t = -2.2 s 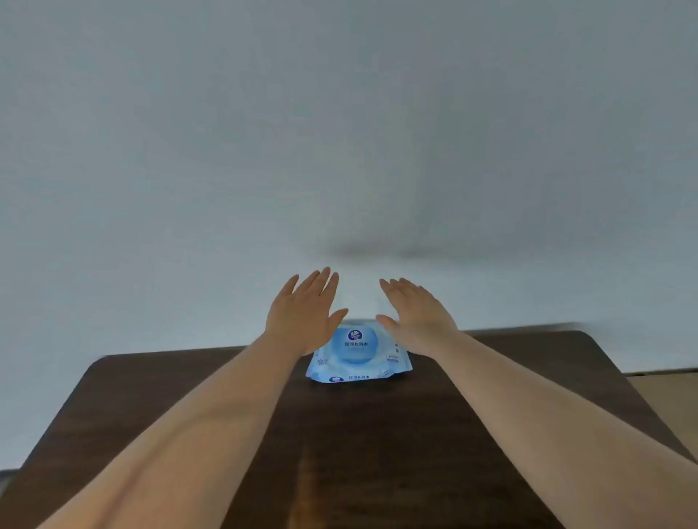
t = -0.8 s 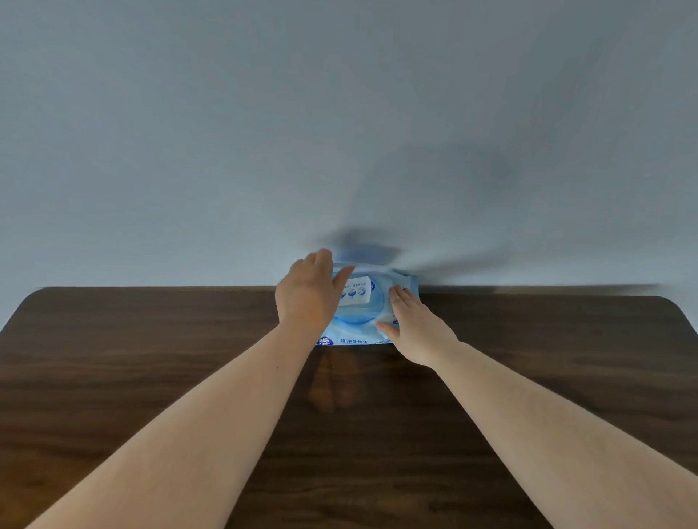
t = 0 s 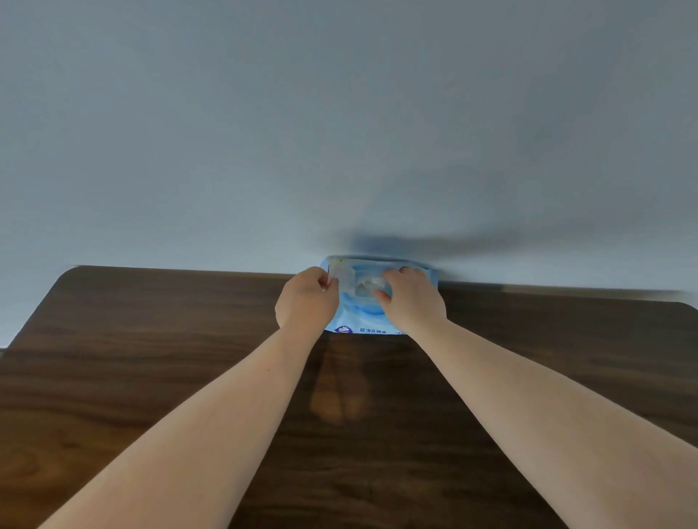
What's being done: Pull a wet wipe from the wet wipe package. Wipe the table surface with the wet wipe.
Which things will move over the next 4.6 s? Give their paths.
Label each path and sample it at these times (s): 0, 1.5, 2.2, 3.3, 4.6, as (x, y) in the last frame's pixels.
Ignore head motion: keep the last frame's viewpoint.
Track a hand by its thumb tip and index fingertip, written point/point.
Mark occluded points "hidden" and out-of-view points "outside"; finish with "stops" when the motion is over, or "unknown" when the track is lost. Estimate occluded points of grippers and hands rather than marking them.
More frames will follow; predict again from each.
white wet wipe: hidden (358, 396) (325, 377) (50, 356) (691, 434)
left hand: (328, 277)/(328, 288) (281, 331)/(281, 331) (173, 413)/(162, 388) (40, 504)/(2, 462) (559, 483)/(527, 414)
right hand: (378, 284)/(385, 275) (350, 407)/(353, 416) (296, 403)/(321, 360) (21, 395)/(49, 350) (652, 444)/(683, 421)

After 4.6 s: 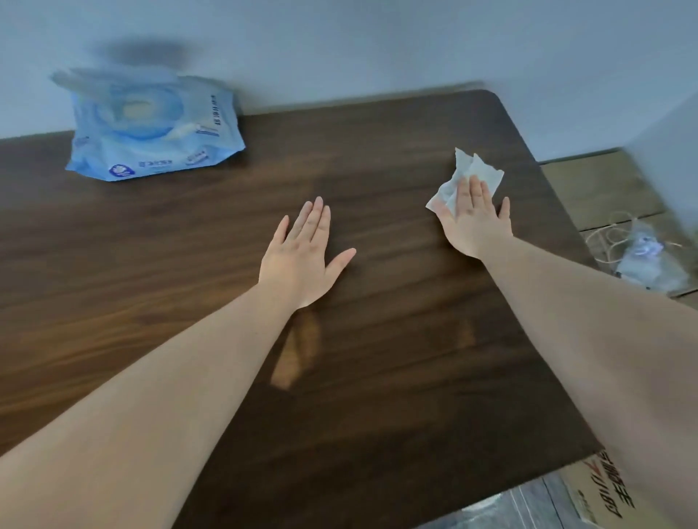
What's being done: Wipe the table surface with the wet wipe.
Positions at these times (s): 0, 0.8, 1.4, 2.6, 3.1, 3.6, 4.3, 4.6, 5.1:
white wet wipe: (466, 183) (417, 178) (46, 244) outside (309, 189) (490, 202) (353, 251) (138, 297) outside
left hand: (351, 247)/(325, 202) (330, 260)/(304, 217) outside outside (146, 332)/(116, 289) (288, 296)/(259, 252) (135, 377)/(101, 324) outside outside
right hand: (437, 200)/(465, 179) (392, 201)/(413, 174) (25, 285)/(45, 236) outside (285, 215)/(311, 183) (460, 220)/(488, 200) (322, 283)/(356, 247) (112, 343)/(143, 287) outside

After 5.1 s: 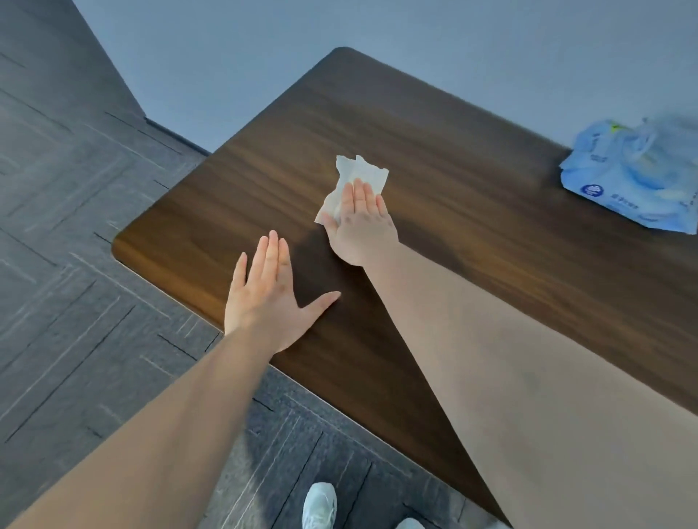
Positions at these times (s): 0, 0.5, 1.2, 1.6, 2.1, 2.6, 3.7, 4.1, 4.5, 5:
white wet wipe: (352, 189) (290, 167) (542, 257) outside outside outside (305, 180) (272, 196) (363, 253) (666, 403)
left hand: (337, 285)/(283, 232) (331, 284)/(286, 231) (375, 295)/(345, 241) (620, 379)/(589, 311) outside/(691, 370) (629, 410)/(602, 333) (309, 301)/(251, 239) (307, 304)/(245, 240) (330, 308)/(279, 251) (572, 407)/(534, 325)
right hand: (327, 213)/(352, 183) (268, 193)/(288, 161) (513, 273)/(535, 249) outside outside outside (278, 207)/(306, 175) (248, 226)/(267, 189) (340, 285)/(358, 245) (630, 424)/(655, 390)

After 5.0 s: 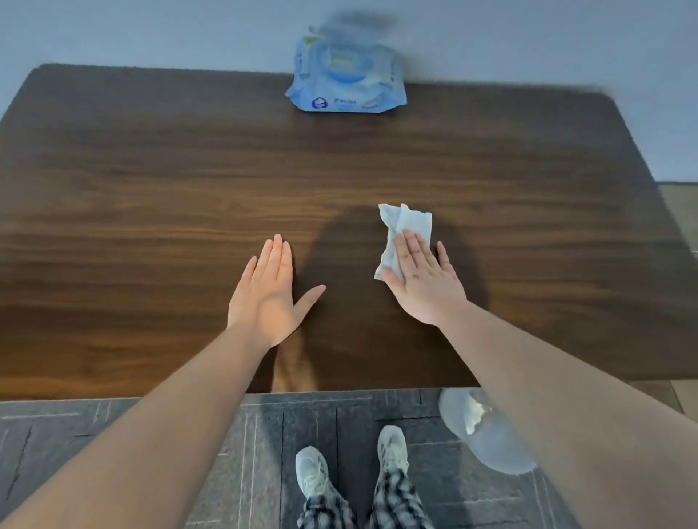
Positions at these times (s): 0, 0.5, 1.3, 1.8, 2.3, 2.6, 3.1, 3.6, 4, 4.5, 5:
white wet wipe: (404, 238) (617, 254) (399, 217) (160, 226) (24, 263) (88, 266) (363, 233) (577, 275) (551, 281) (311, 264) (45, 316)
left hand: (323, 282)/(284, 238) (490, 294)/(457, 239) (343, 281)/(301, 236) (115, 337)/(40, 306) (75, 350)/(4, 318) (87, 348)/(14, 320) (254, 312)/(214, 266) (410, 301)/(379, 248) (384, 303)/(352, 249) (188, 338)/(142, 289) (60, 410)/outside
right hand: (385, 267)/(400, 232) (584, 269)/(611, 252) (376, 243)/(397, 212) (142, 262)/(158, 220) (7, 303)/(18, 261) (77, 302)/(83, 260) (341, 261)/(360, 227) (543, 291)/(574, 274) (518, 300)/(549, 280) (289, 299)/(309, 257) (26, 366)/(46, 311)

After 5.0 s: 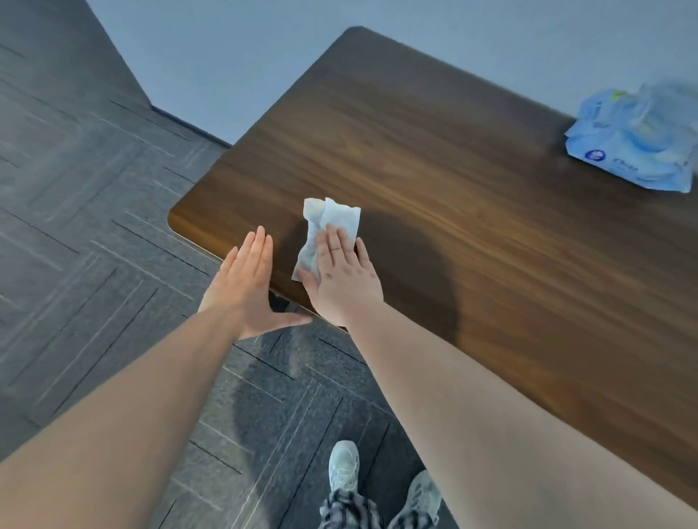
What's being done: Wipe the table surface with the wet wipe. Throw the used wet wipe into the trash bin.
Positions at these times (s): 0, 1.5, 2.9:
white wet wipe: (326, 235) outside outside
left hand: (314, 316)/(266, 232) outside outside
right hand: (301, 267)/(323, 229) outside outside

